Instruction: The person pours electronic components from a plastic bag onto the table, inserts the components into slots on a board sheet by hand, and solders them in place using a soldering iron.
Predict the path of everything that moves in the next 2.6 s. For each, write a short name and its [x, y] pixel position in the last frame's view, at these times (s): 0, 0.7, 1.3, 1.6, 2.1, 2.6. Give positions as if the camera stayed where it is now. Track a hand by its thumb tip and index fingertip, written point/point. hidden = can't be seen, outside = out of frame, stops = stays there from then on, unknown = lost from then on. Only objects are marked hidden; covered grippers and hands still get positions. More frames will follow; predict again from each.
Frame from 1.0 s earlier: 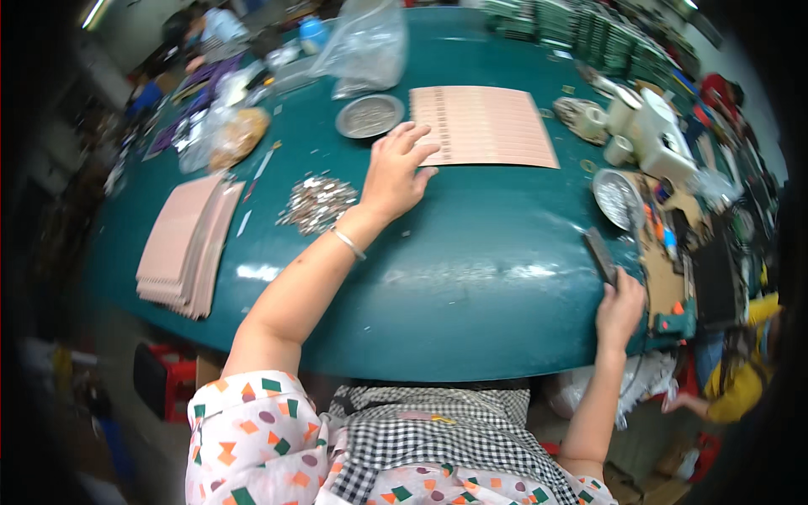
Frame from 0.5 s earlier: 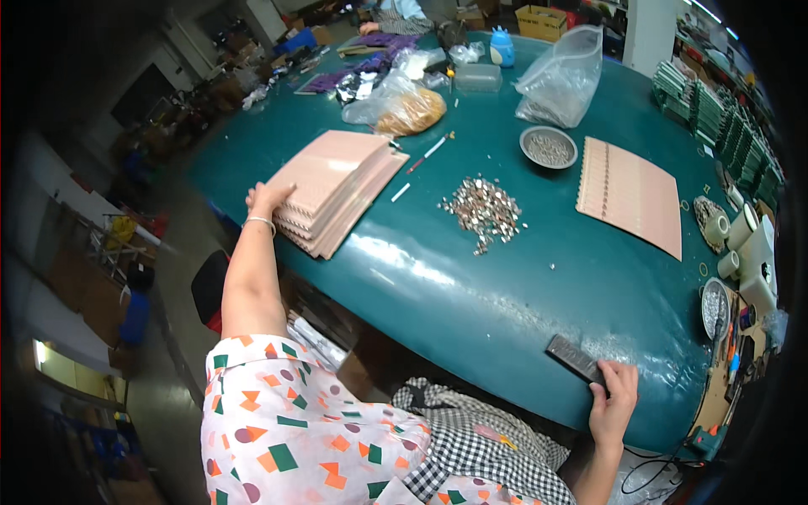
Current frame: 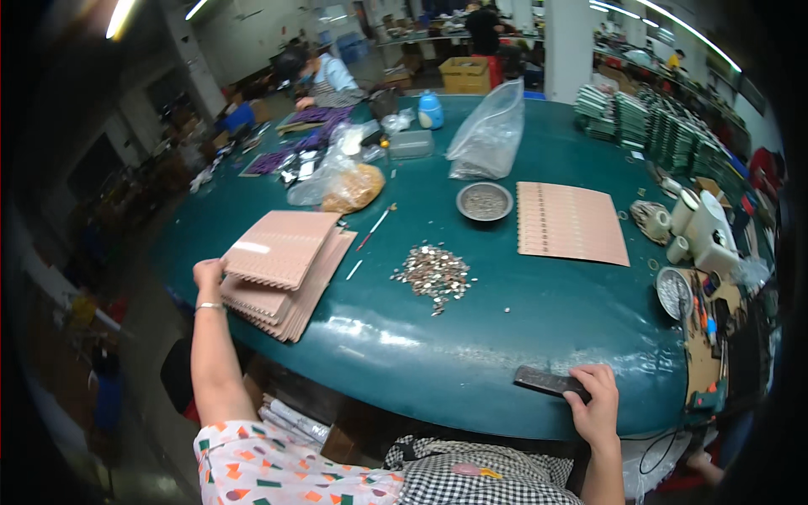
pink slotted board sheet: [283, 246] [308, 226] [596, 361] [581, 347] [589, 343] [575, 340]
dark flat rectangular bar: [550, 383] [558, 386] [525, 377] hidden hidden hidden
left hand: [223, 260]/[221, 263] [232, 248]/[236, 244] [515, 390]/[515, 387] [506, 312]/[507, 302] [510, 357]/[509, 366] [496, 360]/[496, 365]
right hand: [568, 397]/[575, 374] [571, 400]/[577, 381] [637, 411]/[642, 394] [613, 401]/[636, 377] [598, 417]/[640, 385] [600, 413]/[623, 379]

